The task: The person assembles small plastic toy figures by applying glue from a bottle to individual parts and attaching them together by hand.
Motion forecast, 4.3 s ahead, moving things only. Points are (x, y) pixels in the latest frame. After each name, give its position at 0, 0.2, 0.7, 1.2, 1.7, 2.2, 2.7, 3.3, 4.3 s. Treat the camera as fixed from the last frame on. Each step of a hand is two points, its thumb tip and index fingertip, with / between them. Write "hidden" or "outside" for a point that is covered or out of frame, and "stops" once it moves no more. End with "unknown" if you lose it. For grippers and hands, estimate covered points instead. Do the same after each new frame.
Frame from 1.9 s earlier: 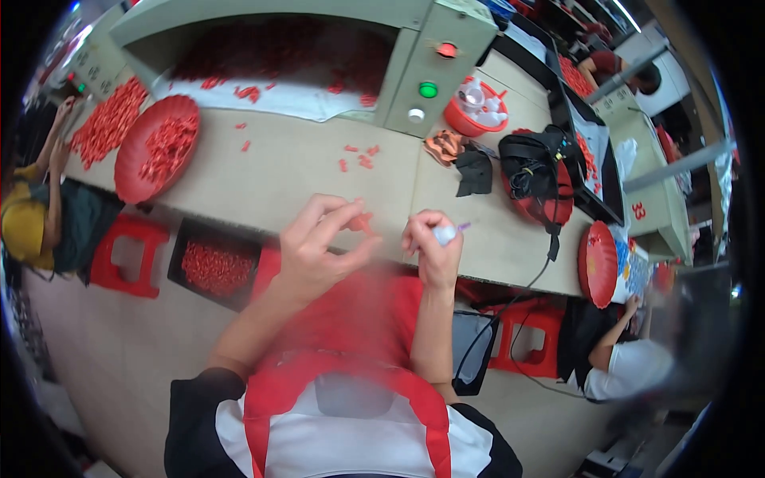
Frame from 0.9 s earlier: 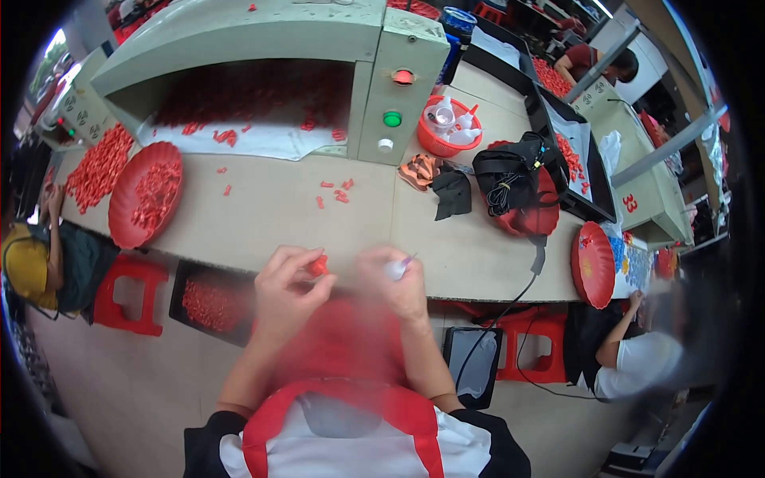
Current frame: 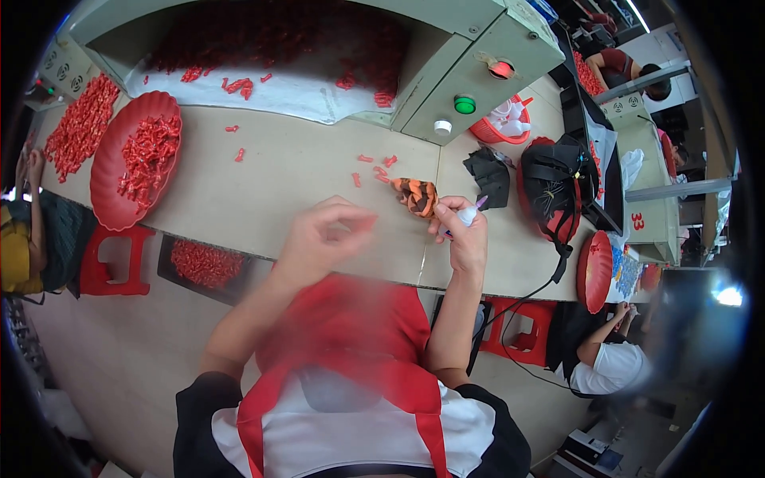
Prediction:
white glue bottle with purple nozzle: (469, 215) (477, 227) (458, 246) (468, 230) (456, 217) (400, 232) (447, 226) (454, 296) (453, 295)
orange and brown striped cloth: (415, 196) (430, 202) (404, 212) (367, 232) (367, 232) (377, 217) (475, 186) stops
red plastic toy figure: (360, 222) (339, 215) (380, 244) hidden hidden hidden hidden hidden hidden
red plastic toy figure: hidden hidden hidden hidden hidden hidden (308, 151) (385, 229) (383, 232)
left hand: (368, 236)/(363, 215) (316, 193)/(354, 208) (359, 215)/(388, 228) (347, 231)/(352, 225) (158, 160)/(140, 158) (207, 94)/(207, 81) (302, 151)/(305, 127) (377, 233)/(383, 208) (375, 235)/(380, 210)
right hand: (440, 207)/(439, 205) (451, 218)/(451, 216) (420, 242)/(423, 229) (434, 237)/(437, 222) (430, 209)/(432, 206) (391, 231)/(394, 222) (429, 225)/(446, 200) (436, 291)/(449, 270) (438, 289)/(444, 267)

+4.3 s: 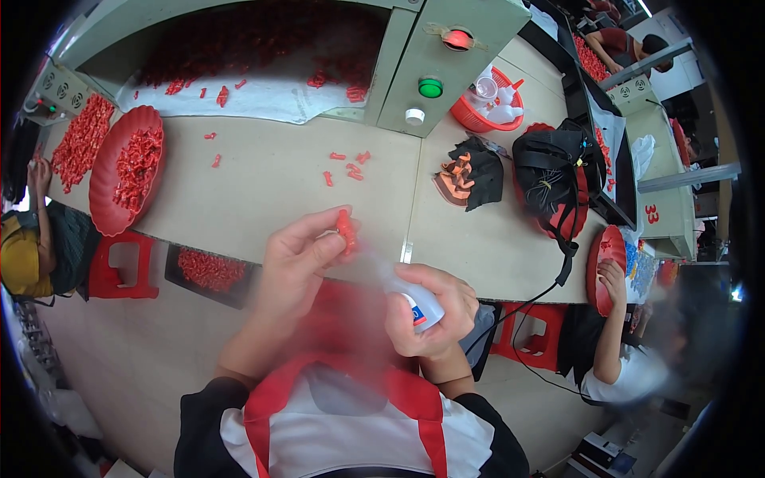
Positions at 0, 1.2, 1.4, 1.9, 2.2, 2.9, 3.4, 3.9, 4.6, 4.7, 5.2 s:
white glue bottle with purple nozzle: (415, 302) (415, 306) (416, 304) (413, 297) (385, 214) (429, 202) (438, 233) (424, 269) (419, 274) (422, 271) (423, 256)
red plastic toy figure: (345, 233) (347, 231) (345, 230) (341, 229) (302, 216) (340, 230) (358, 234) (359, 234) (359, 239) (359, 243) (354, 253)
small red plastic toy limb: (355, 176) (355, 176) (355, 176) (355, 176) (355, 176) (370, 209) (383, 239) hidden hidden hidden hidden
left hand: (335, 236)/(343, 209) (333, 233)/(344, 207) (333, 234)/(345, 207) (328, 231)/(336, 205) (293, 221)/(301, 198) (327, 231)/(337, 209) (347, 237)/(358, 213) (351, 242)/(357, 214) (346, 246)/(356, 224) (344, 246)/(355, 226) (340, 256)/(359, 236)
right hand: (399, 296)/(403, 271) (390, 296)/(401, 272) (390, 294)/(401, 270) (388, 288)/(398, 263) (381, 219)/(380, 204) (405, 197)/(396, 189) (403, 237)/(403, 224) (385, 250)/(392, 242) (380, 253)/(388, 246) (382, 256)/(389, 247) (378, 255)/(381, 247)

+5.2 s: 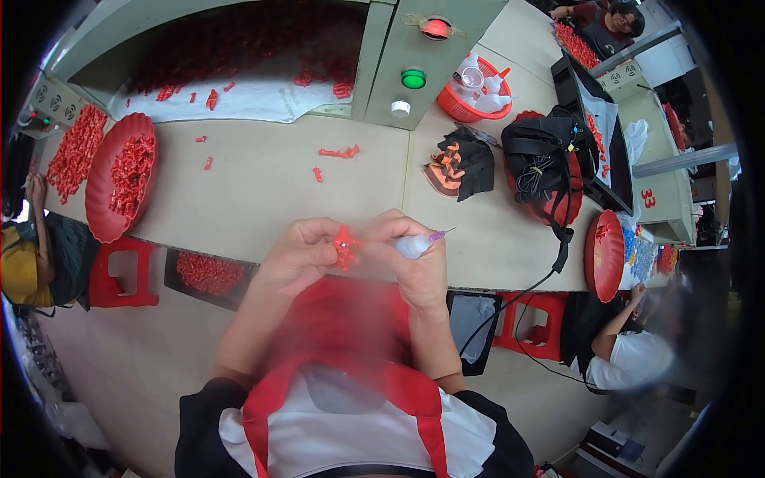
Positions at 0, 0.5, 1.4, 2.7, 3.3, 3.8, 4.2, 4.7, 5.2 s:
white glue bottle with purple nozzle: (414, 246) (404, 247) (410, 245) (412, 238) (383, 288) (373, 287) (374, 285) stops
red plastic toy figure: (344, 246) (334, 251) (328, 243) (322, 226) (301, 208) (304, 213) stops
left hand: (330, 250)/(349, 229) (315, 252)/(350, 239) (308, 246)/(340, 232) (320, 241)/(329, 218) (307, 228)/(302, 197) (309, 230)/(303, 201) (310, 230)/(303, 202) (314, 233)/(307, 206) (312, 234)/(309, 206)
right hand: (368, 247)/(371, 239) (362, 251)/(363, 245) (368, 247)/(370, 230) (378, 241)/(393, 214) (363, 286)/(370, 251) (350, 277)/(356, 248) (351, 276)/(357, 247) (348, 274)/(356, 246) (355, 277)/(361, 247)

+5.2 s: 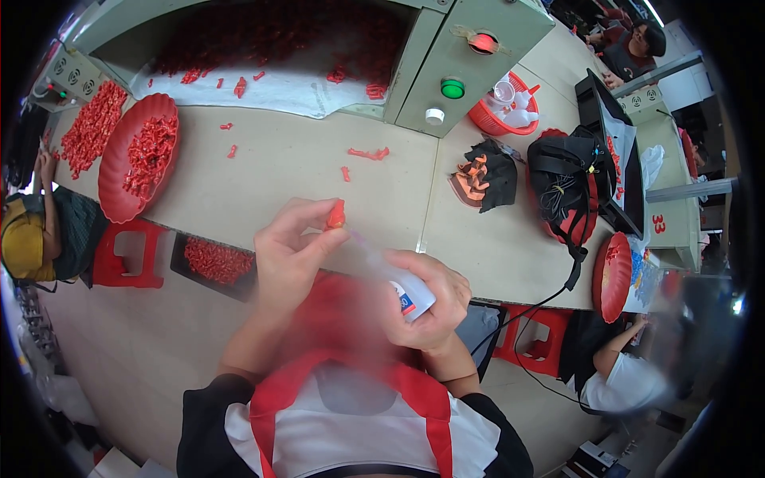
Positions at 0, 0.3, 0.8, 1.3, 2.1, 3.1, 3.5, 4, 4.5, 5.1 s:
white glue bottle with purple nozzle: (408, 292) (396, 284) (274, 158) (326, 164) (417, 247) (419, 252) (422, 243) (408, 238) (406, 243) (476, 199)
red plastic toy figure: (336, 215) (326, 215) (246, 235) (264, 229) (344, 229) (349, 230) (351, 238) (354, 243) (351, 241) (350, 232)
small red plastic toy limb: (232, 152) (232, 152) (232, 152) (275, 175) (360, 235) hidden hidden hidden hidden hidden
left hand: (339, 233)/(338, 205) (329, 231)/(328, 204) (235, 238)/(252, 229) (253, 232)/(267, 219) (347, 244)/(345, 215) (357, 241)/(355, 211) (361, 262)/(355, 221) (355, 266)/(357, 226) (352, 261)/(357, 227) (324, 223)/(358, 222)
right hand: (382, 280)/(393, 252) (373, 274)/(381, 245) (264, 176)/(261, 160) (297, 167)/(290, 169) (374, 241)/(373, 232) (381, 242)/(381, 231) (378, 254)/(381, 245) (373, 265)/(379, 252) (365, 262)/(376, 249) (468, 195)/(477, 191)

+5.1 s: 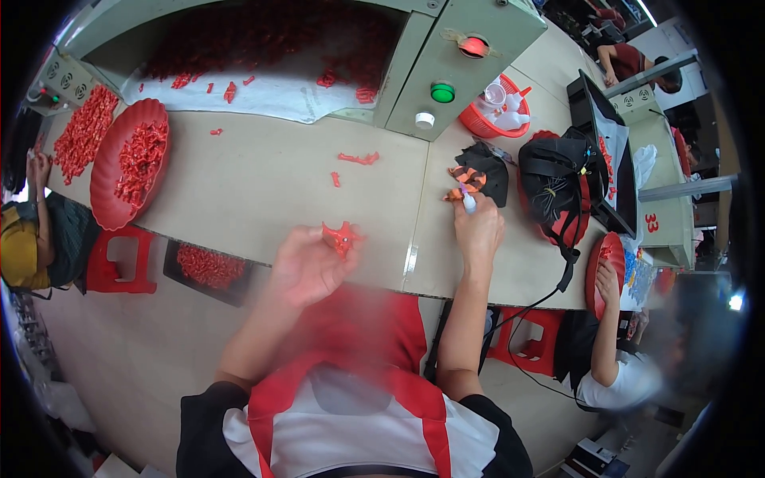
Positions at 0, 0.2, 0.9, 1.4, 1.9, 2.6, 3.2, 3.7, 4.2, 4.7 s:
white glue bottle with purple nozzle: (469, 203) (468, 213) (383, 264) (467, 215) (470, 215) (474, 214) (470, 213) (461, 229) (442, 278) (415, 299)
orange and brown striped cloth: (465, 183) (434, 191) (342, 247) (431, 184) (449, 181) stops
red plastic toy figure: (342, 238) (342, 235) (343, 240) (343, 245) (344, 241) (214, 168) hidden hidden hidden hidden
red plastic toy figure: hidden hidden hidden hidden hidden hidden hidden (224, 42) (354, 224) (345, 224)
left hand: (315, 229)/(350, 228) (315, 227)/(351, 227) (339, 262)/(358, 243) (319, 234)/(358, 237) (316, 231)/(355, 231) (220, 179)/(220, 163) (173, 89)/(177, 75) (227, 48)/(226, 39) (342, 226)/(352, 202) (335, 233)/(343, 205)
right hand: (460, 199)/(470, 195) (437, 204)/(438, 206) (363, 278)/(367, 258) (431, 206)/(440, 195) (450, 202)/(458, 196) (453, 203)/(457, 200) (448, 199)/(452, 194) (441, 227)/(456, 201) (424, 279)/(443, 248) (392, 294)/(405, 268)

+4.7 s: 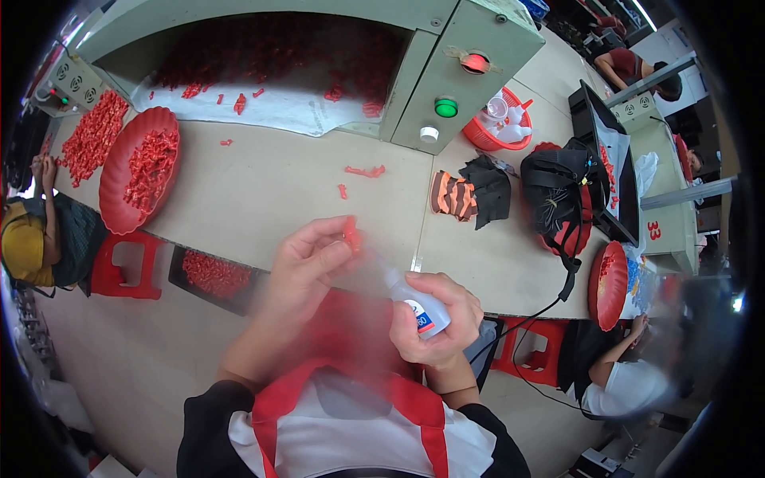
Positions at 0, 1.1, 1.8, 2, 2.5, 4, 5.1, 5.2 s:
white glue bottle with purple nozzle: (418, 307) (419, 311) (420, 313) (419, 311) (380, 210) (401, 292) (400, 282) (400, 281)
red plastic toy figure: (351, 235) (352, 239) (352, 240) (350, 241) (301, 233) (351, 247) (347, 253) (347, 253)
left hand: (342, 244)/(350, 217) (342, 246)/(351, 220) (340, 245)/(351, 221) (339, 247)/(348, 221) (289, 237)/(297, 215) (346, 259)/(347, 234) (347, 266)/(346, 234) (347, 265)/(345, 235)
right hand: (397, 302)/(410, 277) (404, 300)/(414, 277) (404, 303)/(413, 280) (405, 303)/(413, 279) (359, 219)/(362, 205) (363, 270)/(374, 259) (353, 275)/(367, 264) (353, 274)/(366, 265)

